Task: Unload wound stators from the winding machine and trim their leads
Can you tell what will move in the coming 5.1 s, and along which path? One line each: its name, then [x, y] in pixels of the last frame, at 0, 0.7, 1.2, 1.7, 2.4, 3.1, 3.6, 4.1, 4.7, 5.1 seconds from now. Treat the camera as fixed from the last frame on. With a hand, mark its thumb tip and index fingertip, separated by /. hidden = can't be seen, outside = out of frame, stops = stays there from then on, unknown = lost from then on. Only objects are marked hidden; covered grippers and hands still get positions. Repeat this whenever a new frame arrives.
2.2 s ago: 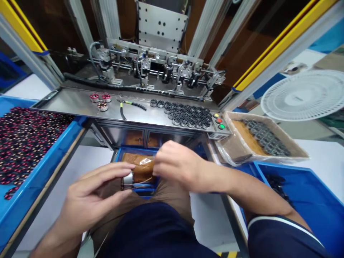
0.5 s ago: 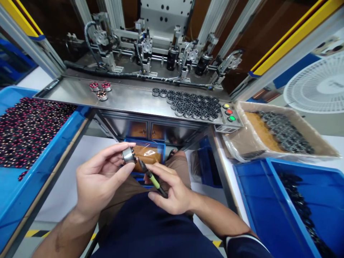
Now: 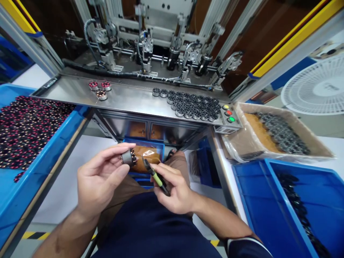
green and black cutting pliers: [155, 177] [153, 178] [154, 181] [167, 176] [163, 191] [161, 191] [173, 174] [175, 176] [156, 154] [138, 93]
copper-wound stator: [129, 158] [131, 162] [134, 167] [133, 167] [134, 165] [135, 169] [131, 166] [110, 166] [110, 172] outside
left hand: [129, 161]/[127, 148] [131, 167]/[132, 158] [133, 174]/[135, 164] [134, 171]/[131, 157] [128, 175]/[130, 162] [129, 178]/[131, 165] [128, 170]/[132, 163] [102, 169]/[109, 136] [104, 188]/[104, 150] outside
right hand: [157, 189]/[146, 165] [157, 190]/[145, 165] [157, 191]/[146, 166] [170, 191]/[158, 164] [173, 216]/[151, 178] [167, 209]/[146, 183] [173, 198]/[164, 166] [175, 196]/[166, 169] [155, 170]/[146, 146] [137, 99]/[139, 92]

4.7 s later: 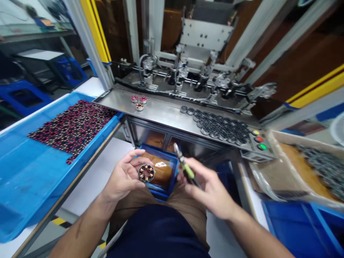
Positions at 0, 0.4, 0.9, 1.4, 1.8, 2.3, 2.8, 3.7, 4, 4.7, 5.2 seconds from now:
green and black cutting pliers: [185, 166] [168, 109] [164, 110] stops
copper-wound stator: [146, 173] [42, 164] [56, 157] hidden hidden hidden [75, 158] [75, 158] [75, 158] [75, 158] hidden
copper-wound stator: [140, 106] [140, 106] [140, 106] [140, 106] [140, 106] [139, 107] [146, 122] [163, 155] [162, 157] [173, 169] [174, 167]
left hand: [144, 186]/[144, 153] [61, 163]/[50, 154] [68, 158]/[66, 151] [71, 156]/[61, 141] [130, 107]/[128, 102] [144, 107]/[140, 99] [152, 131]/[136, 100] [163, 161]/[153, 132] [162, 163]/[152, 135] [171, 173]/[164, 145] [178, 175]/[171, 143]
right hand: [184, 182]/[177, 157] [166, 114]/[169, 108] [173, 163]/[175, 164] [192, 171]/[195, 171] [191, 173]/[194, 170] [192, 173]/[194, 169] [191, 173]/[194, 169] [191, 173]/[193, 169] [189, 166]/[190, 166] [183, 173]/[182, 177] [179, 195]/[171, 188]

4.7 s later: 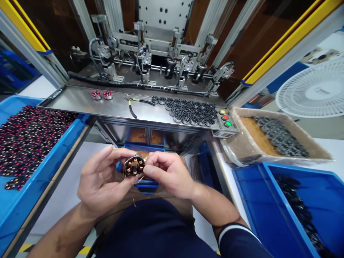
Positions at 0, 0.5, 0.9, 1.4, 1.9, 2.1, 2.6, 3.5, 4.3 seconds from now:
copper-wound stator: [134, 167] [135, 165] [136, 163] [141, 172] [146, 173] [145, 173] [141, 177] [140, 175] [137, 178]
left hand: [138, 171]/[108, 145] [146, 170]/[119, 141] [141, 172]/[121, 138] [148, 184]/[131, 147] [146, 182]/[135, 152] [145, 181]/[142, 154] [149, 182]/[141, 160] [145, 181]/[141, 165] [144, 183]/[140, 166]
right hand: [142, 170]/[148, 172] [144, 193]/[141, 186] [152, 192]/[144, 183] [147, 187]/[155, 187] [152, 187]/[162, 179] [156, 174]/[161, 178] [153, 183]/[159, 178] [158, 160]/[158, 166] [152, 182]/[154, 180]

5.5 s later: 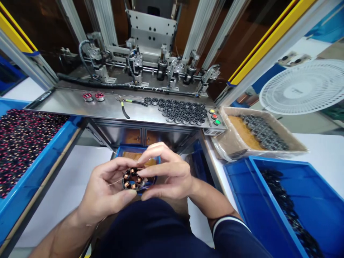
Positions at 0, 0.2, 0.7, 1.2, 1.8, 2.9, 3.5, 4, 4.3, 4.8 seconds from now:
copper-wound stator: [133, 179] [136, 180] [136, 178] [137, 174] [141, 168] [143, 176] [140, 175] [144, 177] [142, 173] [141, 173]
left hand: [138, 189]/[139, 165] [140, 193]/[145, 171] [143, 185]/[135, 164] [145, 187]/[134, 158] [126, 179]/[141, 161] [144, 186]/[135, 169] [139, 184]/[133, 164] [142, 177]/[151, 177] [139, 177]/[146, 171] [134, 190]/[133, 159]
right hand: [141, 201]/[140, 178] [138, 204]/[137, 189] unknown

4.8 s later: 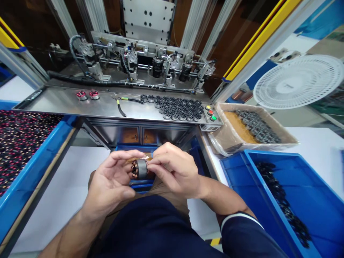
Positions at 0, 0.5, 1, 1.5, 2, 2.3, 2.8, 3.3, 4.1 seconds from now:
copper-wound stator: [139, 169] [138, 160] [138, 167] [136, 175] [140, 164] [135, 157] [132, 156] [140, 165] [137, 164]
left hand: [133, 186]/[131, 156] [135, 173]/[139, 159] [135, 165]/[151, 169] [130, 155]/[155, 184] [142, 174]/[136, 155] [137, 169]/[131, 155] [132, 168]/[126, 154] [137, 177]/[135, 152] [138, 173]/[135, 156]
right hand: [149, 168]/[149, 170] [150, 164]/[149, 166] [148, 166]/[148, 169] [145, 169]/[147, 173] [152, 154]/[154, 162] [148, 163]/[152, 170] [153, 158]/[141, 168] [139, 174]/[143, 157] [154, 167]/[155, 166]

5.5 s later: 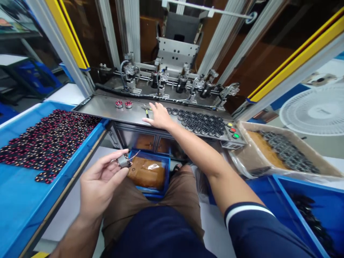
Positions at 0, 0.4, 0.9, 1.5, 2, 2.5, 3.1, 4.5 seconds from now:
green and black cutting pliers: [148, 111] [152, 112] [164, 192] [164, 190] [165, 188] [164, 190] [165, 186] [175, 197]
copper-wound stator: [124, 161] [120, 162] [138, 158] [144, 163] [145, 164] [147, 166] [152, 169] hidden
left hand: [127, 168]/[121, 152] [124, 169]/[118, 153] [143, 164]/[138, 149] [148, 170]/[145, 154] [147, 169]/[145, 155] [147, 169]/[149, 161] [151, 174]/[153, 166] unknown
right hand: [144, 119]/[151, 104] [150, 115]/[152, 113] [169, 215]/[159, 187] [170, 204]/[159, 176] [171, 202]/[160, 177] [172, 202]/[160, 177] [171, 197]/[162, 171] [189, 223]/[171, 182]

